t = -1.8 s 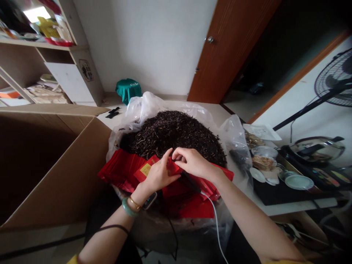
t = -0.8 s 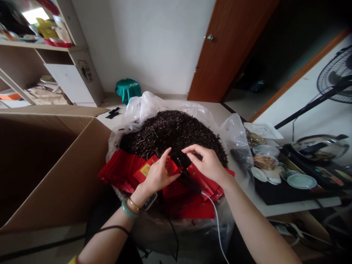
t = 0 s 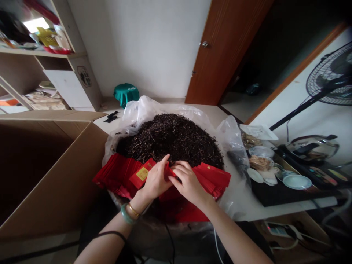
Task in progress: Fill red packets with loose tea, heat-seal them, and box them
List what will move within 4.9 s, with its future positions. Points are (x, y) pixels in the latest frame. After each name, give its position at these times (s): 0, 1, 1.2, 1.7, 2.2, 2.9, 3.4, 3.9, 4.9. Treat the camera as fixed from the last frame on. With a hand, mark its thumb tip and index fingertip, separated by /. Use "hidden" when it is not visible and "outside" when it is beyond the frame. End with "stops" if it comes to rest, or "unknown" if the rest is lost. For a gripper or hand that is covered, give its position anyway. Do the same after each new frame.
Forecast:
red tea packet with gold label: (169, 175) (172, 181) (173, 184) (172, 184) (169, 181) (169, 181) (170, 182) (170, 184) (172, 185)
left hand: (169, 176)/(168, 155) (178, 179)/(177, 164) (177, 174)/(177, 171) (177, 174)/(174, 173) (169, 166)/(167, 171) (169, 165)/(165, 169) (171, 167)/(166, 171) (173, 168)/(168, 172) (182, 179)/(181, 179)
right hand: (171, 175)/(166, 174) (174, 171)/(172, 174) (176, 170)/(178, 173) (176, 169)/(175, 170) (175, 171)/(178, 164) (174, 171)/(177, 171) (177, 169)/(177, 171) (177, 171)/(177, 168) (180, 168)/(180, 171)

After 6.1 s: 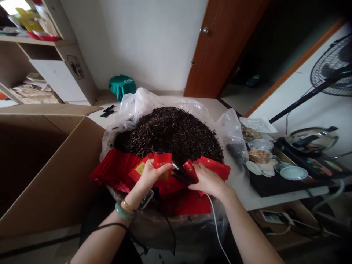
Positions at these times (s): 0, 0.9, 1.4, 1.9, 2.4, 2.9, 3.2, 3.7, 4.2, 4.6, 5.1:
red tea packet with gold label: (162, 168) (164, 170) (172, 183) (170, 183) (170, 183) (170, 182) (171, 182) (165, 175) (160, 178) (171, 189) (170, 191)
black handheld heat sealer: (183, 175) (186, 155) (183, 170) (182, 168) (183, 168) (184, 166) (183, 167) (190, 160) (181, 175) hidden hidden
left hand: (173, 164)/(171, 166) (175, 167)/(173, 167) (184, 180)/(182, 177) (184, 178)/(181, 178) (184, 178)/(180, 178) (183, 177)/(179, 177) (184, 176)/(180, 176) (174, 164)/(169, 164) (161, 154)/(157, 166) (175, 165)/(171, 178) (179, 169)/(177, 176)
right hand: (191, 187)/(190, 167) (185, 163)/(185, 154) (184, 177)/(181, 164) (183, 173)/(180, 164) (184, 173)/(182, 164) (185, 173)/(183, 166) (184, 172)/(183, 167) (191, 169)/(191, 159) (185, 178)/(183, 171) (180, 172)/(181, 173) (178, 172)/(180, 176)

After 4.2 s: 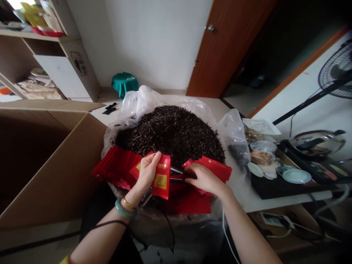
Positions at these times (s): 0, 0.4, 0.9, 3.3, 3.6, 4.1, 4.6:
red tea packet with gold label: (162, 176) (172, 188) (171, 190) (38, 170) hidden hidden hidden
red tea packet with gold label: (140, 166) (140, 166) (140, 166) (140, 166) (140, 166) (140, 166) (147, 163)
left hand: (163, 152)/(159, 165) (177, 163)/(172, 176) (180, 168)/(178, 175) outside (119, 190)/(125, 185) (172, 251)/(183, 248) (150, 183)/(151, 168)
right hand: (186, 177)/(184, 170) (181, 171)/(182, 172) (179, 171)/(182, 175) (187, 167)/(188, 169) (195, 191)/(193, 188) unknown

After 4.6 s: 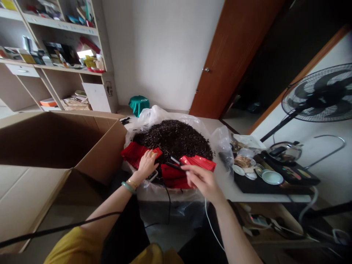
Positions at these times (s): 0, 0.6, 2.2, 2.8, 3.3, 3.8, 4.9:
red tea packet with gold label: (155, 153) (156, 150) (142, 158) (143, 157) (143, 157) (143, 157) (175, 154)
left hand: (156, 164)/(158, 155) (153, 148)/(155, 150) (134, 156)/(137, 153) (132, 145)/(131, 147) (136, 148)/(131, 150) (136, 147)/(131, 151) (173, 149)/(172, 150)
right hand: (183, 172)/(178, 169) (165, 155)/(161, 152) unknown

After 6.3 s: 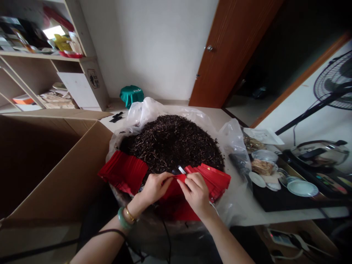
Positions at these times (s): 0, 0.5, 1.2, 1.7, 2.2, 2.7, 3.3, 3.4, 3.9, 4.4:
red tea packet with gold label: (173, 186) (170, 188) (174, 189) (170, 186) (173, 180) (166, 179) (165, 175) (165, 173) (163, 170) (163, 169)
left hand: (172, 178)/(176, 178) (172, 178)/(172, 181) (172, 181)/(173, 184) (168, 177)/(170, 174) (169, 178)/(175, 166) (165, 176)/(170, 163) (163, 173)/(165, 165) (163, 173)/(165, 164) (164, 172)/(160, 158) (163, 169)/(159, 161)
right hand: (180, 179)/(181, 186) (175, 187)/(173, 191) (171, 185)/(171, 193) (175, 180)/(165, 187) (175, 172)/(163, 172) unknown

